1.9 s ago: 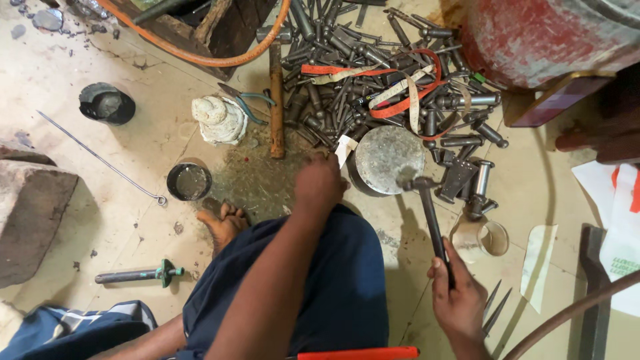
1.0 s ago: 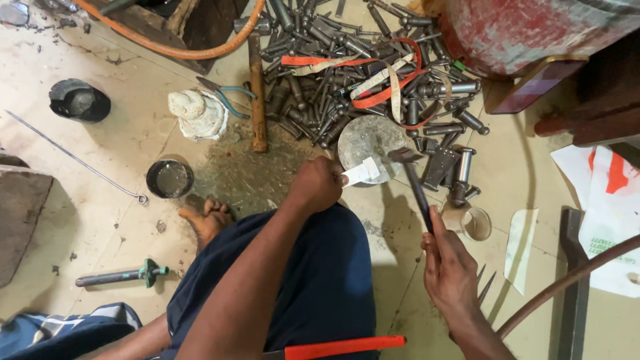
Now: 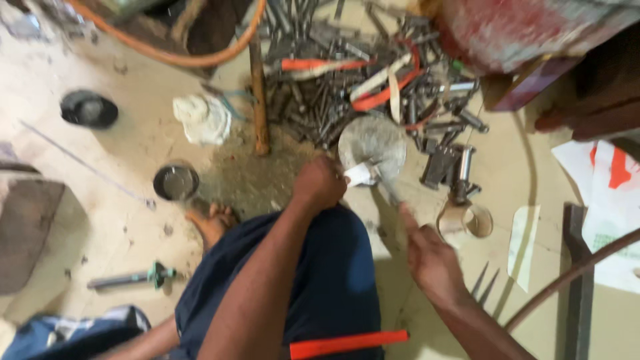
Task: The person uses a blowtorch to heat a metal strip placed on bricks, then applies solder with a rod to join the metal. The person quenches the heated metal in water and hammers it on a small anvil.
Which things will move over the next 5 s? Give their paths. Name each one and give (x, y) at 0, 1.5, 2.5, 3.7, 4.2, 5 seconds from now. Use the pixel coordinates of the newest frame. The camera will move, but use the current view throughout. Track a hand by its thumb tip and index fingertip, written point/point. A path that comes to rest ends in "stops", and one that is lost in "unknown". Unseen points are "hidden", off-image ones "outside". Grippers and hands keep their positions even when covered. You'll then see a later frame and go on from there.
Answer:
small dark-handled hammer: (394, 196) (411, 201) (404, 192) (415, 195) (396, 194) (388, 196)
left hand: (348, 178)/(334, 170) (344, 179)/(339, 180) (343, 179)/(339, 184) (342, 177)/(337, 178) (342, 180)/(338, 181) (342, 179)/(334, 173)
right hand: (415, 237)/(412, 201) (420, 248)/(419, 217) (418, 244)/(413, 206) (423, 245)/(421, 213) (413, 232)/(411, 199) (417, 246)/(412, 211)

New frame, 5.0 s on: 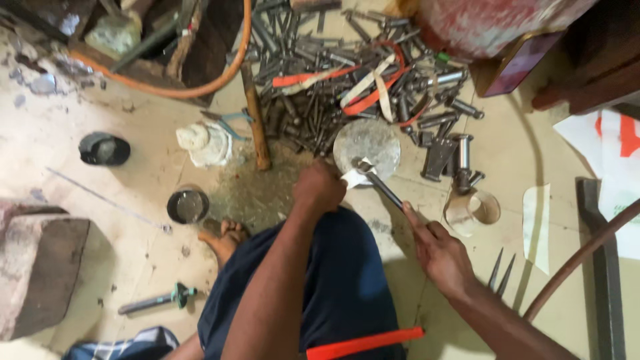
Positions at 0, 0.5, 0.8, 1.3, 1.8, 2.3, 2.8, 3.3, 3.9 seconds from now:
silver metal strip: (352, 178) (354, 176) (353, 175) (354, 177) (315, 158) (118, 319) outside (51, 339) (32, 258)
small dark-handled hammer: (389, 194) (400, 198) (404, 191) (394, 191) (437, 257) hidden hidden hidden hidden
left hand: (343, 182)/(335, 178) (342, 184)/(335, 179) (342, 185)/(339, 183) (343, 182)/(335, 184) (312, 161)/(317, 166) (95, 338)/(107, 314) outside outside (11, 319)/(11, 325)
right hand: (424, 239)/(413, 205) (429, 246)/(420, 211) (425, 238)/(423, 205) (418, 234)/(415, 201) (443, 284)/(442, 265) (193, 320)/(188, 279) (110, 335)/(90, 339) (89, 301)/(47, 300) (48, 241)/(26, 240)

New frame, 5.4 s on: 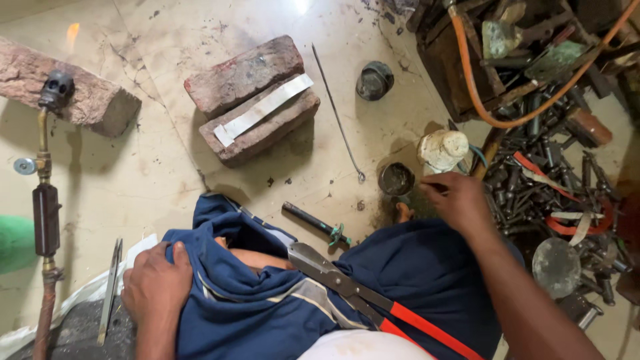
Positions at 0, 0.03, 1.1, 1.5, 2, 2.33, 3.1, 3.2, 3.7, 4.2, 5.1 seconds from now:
steel tweezers: (110, 290) (110, 290) (81, 269) (324, 200) (417, 190) (415, 187) (413, 192) (415, 186) (416, 191) (310, 136) (260, 129)
left hand: (179, 247)/(163, 246) (178, 246)/(162, 245) (87, 273)/(84, 263) (292, 230)/(271, 207) (177, 249)/(154, 235) (179, 247)/(161, 235) (177, 244)/(165, 239) (178, 245)/(167, 239) (179, 243)/(165, 238) (184, 237)/(172, 231) (186, 235)/(179, 234)
right hand: (422, 187)/(425, 177) (412, 188)/(413, 179) (301, 229)/(289, 215) (343, 227)/(331, 204) (433, 195)/(423, 190) (430, 188)/(419, 187) (427, 194)/(411, 186) (426, 193)/(424, 192) (426, 195)/(419, 186) (336, 146)/(326, 134) (282, 133)/(274, 127)

